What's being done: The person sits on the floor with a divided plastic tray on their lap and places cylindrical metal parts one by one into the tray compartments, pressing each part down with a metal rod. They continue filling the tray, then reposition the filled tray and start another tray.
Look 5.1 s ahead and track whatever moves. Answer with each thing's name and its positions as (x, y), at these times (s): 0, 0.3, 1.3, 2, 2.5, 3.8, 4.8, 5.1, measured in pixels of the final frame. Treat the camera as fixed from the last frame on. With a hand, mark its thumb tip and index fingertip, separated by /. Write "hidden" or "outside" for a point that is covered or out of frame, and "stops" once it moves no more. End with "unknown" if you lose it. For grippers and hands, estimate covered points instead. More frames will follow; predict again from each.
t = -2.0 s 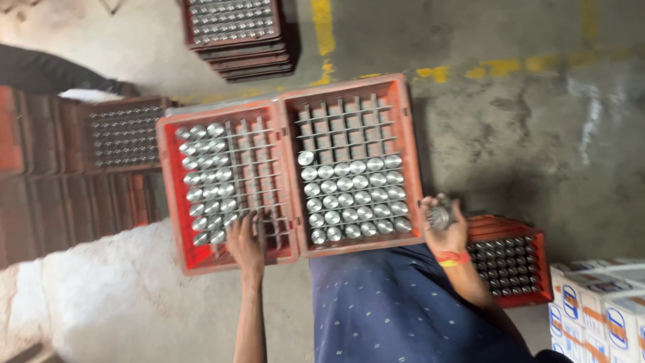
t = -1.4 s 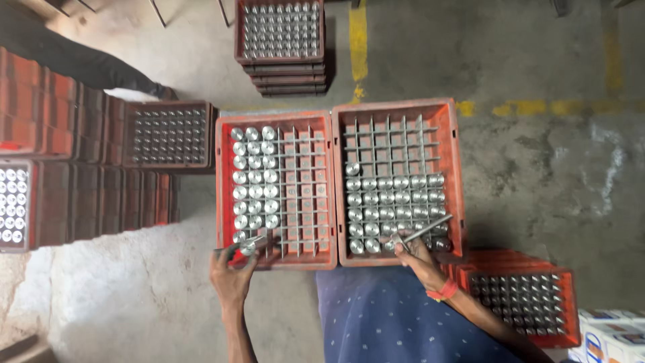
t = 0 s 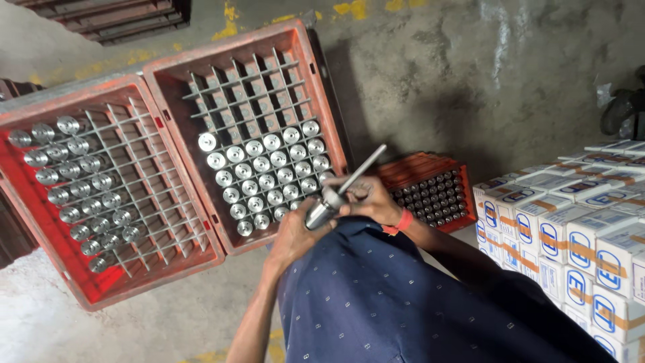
metal rod gauge with pronged head: (351, 179) (390, 138) (327, 174) (293, 195) (340, 208) (358, 178) (298, 195) (307, 199)
steel cylinder: (319, 215) (217, 136) (196, 121) stops
steel cylinder: (99, 264) (99, 264) (105, 255) (258, 233) (308, 226) (185, 103) stops
steel cylinder: (131, 233) (131, 233) (131, 233) (131, 233) (131, 233) (131, 233) (152, 228) (277, 233)
left hand: (333, 224)/(321, 204) (229, 141)/(200, 120) (131, 247)/(106, 241) (278, 223)/(265, 220) (319, 230)/(312, 217) (180, 200)/(172, 196) (186, 211)/(177, 216) (287, 230)/(277, 227)
right hand: (342, 209)/(330, 179) (368, 155)/(372, 129) (313, 201)/(310, 177) (286, 231)/(277, 200) (328, 234)/(322, 210) (341, 199)/(342, 177) (285, 222)/(283, 197) (295, 232)/(291, 203)

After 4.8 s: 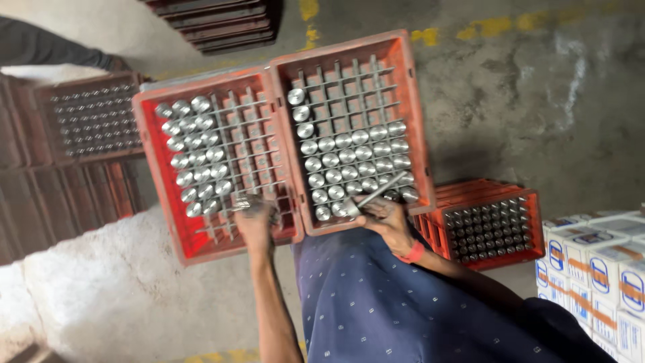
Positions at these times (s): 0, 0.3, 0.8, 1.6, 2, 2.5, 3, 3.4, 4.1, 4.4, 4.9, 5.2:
metal rod gauge with pronged head: (373, 196) (385, 198) (415, 190) (433, 193) (401, 188) (377, 191) (393, 201) (436, 174) (428, 187) (404, 189) (372, 191) (365, 190)
steel cylinder: (245, 205) (353, 226) (367, 199) (291, 77) stops
steel cylinder: (211, 207) (211, 207) (211, 207) (211, 207) (211, 205) (222, 219) (371, 216) (351, 180) (322, 126) stops
steel cylinder: (193, 210) (193, 210) (193, 210) (193, 210) (193, 210) (193, 210) (193, 210) (193, 210) (193, 210) (199, 209) (171, 240) (332, 217)
left hand: (271, 196)/(261, 200) (357, 228)/(348, 223) (357, 207)/(353, 190) (274, 191)/(261, 175) (222, 206)/(203, 196) (251, 203)/(237, 203) (370, 227)/(363, 213) (354, 192)/(331, 180) (264, 186)/(258, 179) (209, 212)/(191, 207) (201, 230)/(184, 219) (341, 219)/(330, 214)
right hand: (358, 219)/(357, 196) (372, 227)/(368, 200) (399, 210)/(398, 186) (412, 208)/(417, 187) (386, 207)/(389, 184) (361, 215)/(362, 191) (381, 227)/(377, 202) (413, 193)/(417, 172) (408, 204)/(413, 183) (387, 208)/(390, 186) (357, 214)/(357, 192) (354, 220)/(350, 195)

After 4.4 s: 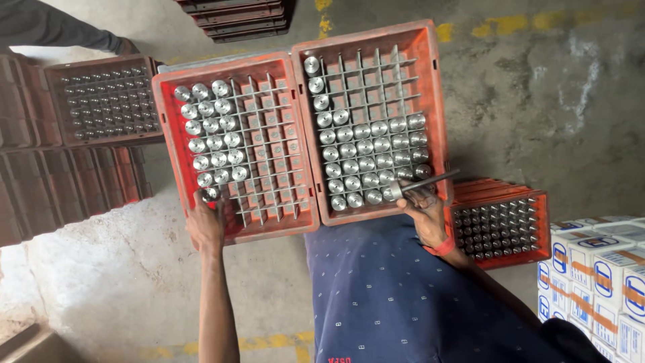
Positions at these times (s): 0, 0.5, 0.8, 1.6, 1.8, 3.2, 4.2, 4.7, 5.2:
metal rod gauge with pronged head: (417, 185) (386, 185) (380, 184) (455, 156) (460, 157) (383, 178) (454, 168) (433, 174) (413, 179)
steel cylinder: (211, 196) (188, 223) (347, 208) (363, 155) (357, 117) stops
steel cylinder: (240, 173) (240, 173) (240, 173) (240, 173) (240, 173) (348, 206) (376, 117) (380, 113) (380, 113)
steel cylinder: (223, 176) (223, 176) (223, 176) (223, 176) (223, 176) (223, 176) (223, 176) (221, 178) (206, 213)
left hand: (219, 199)/(202, 193) (216, 215)/(198, 204) (353, 212)/(341, 206) (367, 166)/(347, 148) (344, 136)/(346, 111) (354, 206)/(345, 199) (344, 151)/(355, 127) (230, 185)/(207, 174) (232, 212)/(211, 201)
right hand: (399, 202)/(403, 181) (370, 207)/(370, 186) (368, 212)/(364, 187) (431, 174)/(435, 153) (435, 173)/(441, 153) (369, 207)/(365, 181) (432, 184)/(436, 165) (415, 190)/(417, 171) (394, 201)/(395, 181)

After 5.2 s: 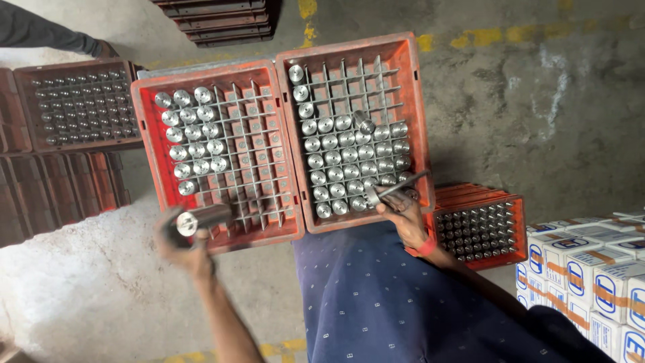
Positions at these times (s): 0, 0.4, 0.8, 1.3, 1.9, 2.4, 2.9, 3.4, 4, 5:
metal rod gauge with pronged head: (396, 187) (378, 188) (398, 194) (460, 162) (442, 176) (441, 172) (417, 179) (397, 185) (389, 192) (446, 174)
steel cylinder: (186, 224) (349, 215) (382, 209) (382, 126) (380, 114) stops
steel cylinder: (186, 188) (186, 188) (186, 188) (186, 188) (186, 188) (186, 188) (186, 188) (170, 218) (363, 217) (398, 110)
left hand: (214, 222)/(192, 211) (356, 221)/(345, 211) (386, 223)/(374, 203) (372, 136)/(358, 114) (373, 142)/(371, 130) (353, 140)/(349, 115) (196, 192)/(168, 182) (185, 221)/(162, 215) (369, 225)/(364, 210) (316, 150)/(307, 144)
right hand: (377, 208)/(378, 189) (367, 216)/(363, 192) (390, 219)/(385, 196) (436, 175)/(440, 158) (424, 192)/(423, 176) (423, 189)/(423, 174) (399, 195)/(399, 181) (382, 207)/(381, 187) (380, 221)/(372, 197) (425, 187)/(428, 170)

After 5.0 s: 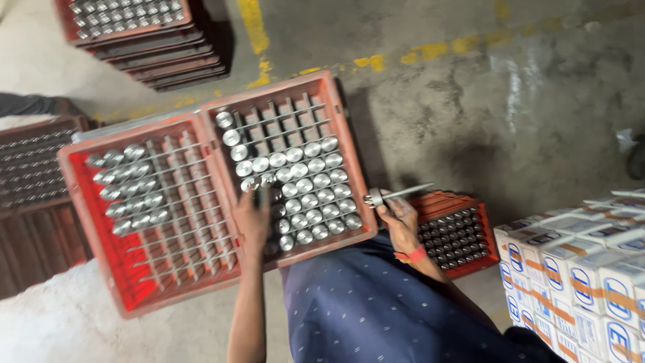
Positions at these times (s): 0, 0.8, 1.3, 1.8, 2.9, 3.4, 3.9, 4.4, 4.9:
metal rod gauge with pronged head: (396, 194) (351, 212) (331, 219) (383, 185) (367, 207) (317, 217) (345, 218) (401, 185) (389, 195)
steel cylinder: (158, 216) (138, 255) (304, 247) (302, 210) (262, 138) (262, 138) (262, 138) (262, 138) (254, 136)
steel cylinder: (140, 222) (140, 222) (140, 222) (140, 222) (145, 220) (271, 248) (321, 238) (286, 139) (290, 136)
left hand: (265, 186)/(256, 182) (163, 253)/(134, 246) (314, 251)/(303, 238) (315, 218)/(293, 204) (165, 221)/(141, 213) (290, 242)/(281, 242) (327, 244)/(317, 234) (268, 152)/(279, 132) (257, 137)/(245, 124)
right hand: (377, 208)/(380, 191) (336, 232)/(337, 213) (321, 248)/(317, 222) (364, 207)/(365, 186) (352, 225)/(354, 207) (308, 247)/(304, 222) (336, 244)/(332, 222) (380, 199)/(384, 181) (369, 211)/(372, 194)

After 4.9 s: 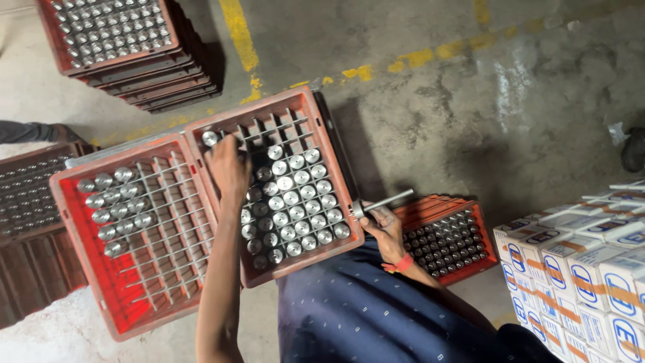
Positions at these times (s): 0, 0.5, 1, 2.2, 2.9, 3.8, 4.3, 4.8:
metal rod gauge with pronged head: (380, 204) (366, 208) (346, 217) (377, 179) (370, 211) (314, 224) (336, 217) (372, 197)
steel cylinder: (113, 249) (113, 249) (87, 290) (261, 183) (258, 158) stops
steel cylinder: (142, 220) (142, 220) (142, 220) (142, 220) (148, 217) (282, 258) (313, 241) (287, 147)
left hand: (247, 154)/(234, 142) (141, 246)/(108, 241) (121, 275)/(93, 274) (262, 195)/(252, 181) (166, 215)/(145, 209) (303, 256)/(290, 248) (325, 251)/(317, 238) (280, 163)/(284, 144)
right hand: (361, 221)/(363, 203) (351, 225)/(353, 210) (330, 236)/(332, 219) (359, 196)/(361, 178) (354, 226)/(355, 208) (306, 254)/(301, 229) (333, 239)/(326, 217) (354, 217)/(356, 198)

